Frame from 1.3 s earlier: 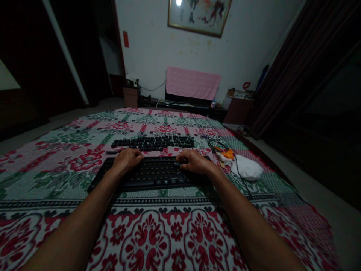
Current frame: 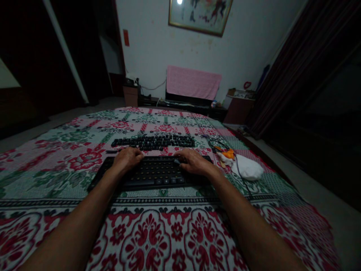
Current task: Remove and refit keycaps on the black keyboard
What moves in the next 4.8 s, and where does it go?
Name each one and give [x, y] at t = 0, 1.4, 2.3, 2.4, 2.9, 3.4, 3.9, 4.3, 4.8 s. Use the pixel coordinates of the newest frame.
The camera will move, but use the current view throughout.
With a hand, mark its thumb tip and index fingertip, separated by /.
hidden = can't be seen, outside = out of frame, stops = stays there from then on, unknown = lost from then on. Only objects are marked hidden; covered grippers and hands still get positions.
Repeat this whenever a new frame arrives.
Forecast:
right hand: [183, 165]/[175, 157] [175, 161]/[176, 155] [179, 153]/[177, 155] [178, 153]/[177, 154] [180, 153]/[178, 159] [180, 154]/[178, 159] [179, 162]/[175, 160] [180, 162]/[177, 159] [186, 167]/[183, 166]

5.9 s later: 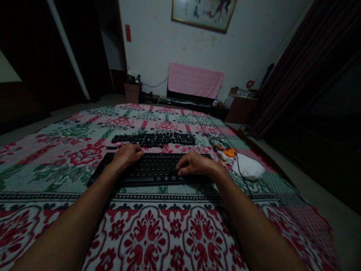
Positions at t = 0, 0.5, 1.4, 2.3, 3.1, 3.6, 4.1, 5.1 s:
long black keycap: [175, 172] [174, 172] [173, 171] [174, 168] [172, 164] [172, 165] [173, 166] [176, 171]
left hand: [143, 152]/[142, 154] [143, 152]/[142, 153] [168, 174]/[169, 173] [168, 169]/[168, 171] [167, 165]/[165, 167] [166, 166]/[166, 167] [167, 166]/[166, 168] [170, 172]/[170, 173]
right hand: [181, 174]/[177, 171] [180, 175]/[175, 171] [182, 173]/[175, 170] [190, 164]/[183, 166] [189, 163]/[184, 165] [189, 164]/[183, 165] [188, 164]/[183, 166] [184, 170]/[183, 173]

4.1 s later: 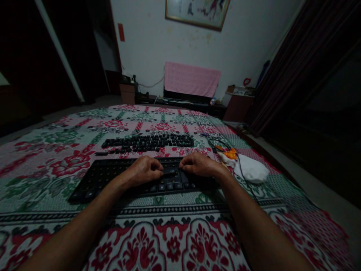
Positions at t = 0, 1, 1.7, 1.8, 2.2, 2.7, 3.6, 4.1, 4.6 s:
long black keycap: [169, 172] [172, 178] [171, 178] [171, 178] [172, 177] [170, 175] [170, 179] [173, 170] [172, 165]
left hand: [162, 173]/[162, 174] [166, 180]/[166, 180] [164, 180]/[165, 182] [164, 180]/[165, 182] [166, 178]/[166, 179] [165, 176]/[166, 177] [152, 162]/[154, 163] [152, 162]/[154, 163] [167, 164]/[169, 161]
right hand: [186, 169]/[181, 171] [182, 177]/[181, 180] [180, 177]/[178, 179] [180, 177]/[179, 179] [180, 176]/[178, 178] [176, 178]/[174, 179] [177, 182]/[172, 177] [179, 168]/[175, 168] [177, 165]/[174, 166]

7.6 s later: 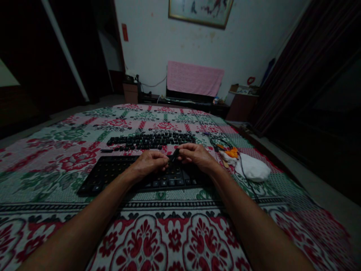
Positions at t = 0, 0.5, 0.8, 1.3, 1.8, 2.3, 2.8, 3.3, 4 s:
long black keycap: [174, 156] [180, 158] [182, 158] [183, 159] [184, 157] [182, 159] [183, 159] [181, 163] [180, 167]
left hand: [168, 161]/[168, 163] [169, 162]/[171, 158] [163, 158]/[165, 156] [151, 154]/[152, 152] [149, 155]/[149, 154] stops
right hand: [180, 152]/[178, 149] [184, 154]/[180, 153] [185, 155]/[182, 154] [185, 156]/[182, 156] [188, 152]/[185, 151] [186, 154]/[182, 154] [186, 155]/[182, 156] [184, 160]/[182, 161] [182, 164]/[180, 167]

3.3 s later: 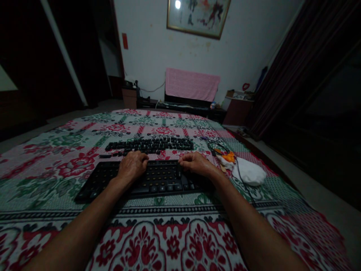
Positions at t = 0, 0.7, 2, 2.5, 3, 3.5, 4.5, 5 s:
long black keycap: [179, 168] [178, 172] [175, 174] [174, 171] [173, 175] [170, 181] stops
right hand: [182, 165]/[180, 166] [180, 169]/[178, 172] [175, 177]/[173, 173] [177, 175]/[172, 171] [176, 180]/[172, 174] [173, 184]/[168, 179] [176, 183]/[169, 181] [176, 182]/[170, 181]

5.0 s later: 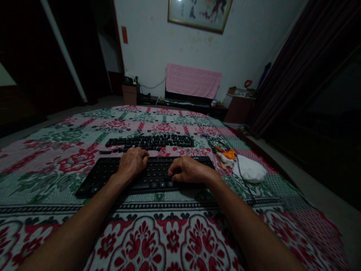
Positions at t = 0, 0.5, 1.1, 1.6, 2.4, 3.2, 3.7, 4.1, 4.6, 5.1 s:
left hand: [147, 156]/[148, 156] [147, 156]/[148, 156] [147, 156]/[147, 156] [147, 156]/[147, 156] [147, 156]/[147, 156] [148, 156]/[148, 156] [148, 156]/[147, 156] [147, 157]/[147, 156] [147, 157]/[148, 157] [122, 159]/[124, 155]
right hand: [176, 179]/[170, 177] [178, 179]/[168, 178] [177, 176]/[171, 169] [179, 176]/[174, 171] [181, 179]/[173, 177] [181, 178]/[170, 178] [180, 178]/[170, 177] [180, 176]/[171, 179] [184, 161]/[177, 159] [186, 166]/[178, 162]

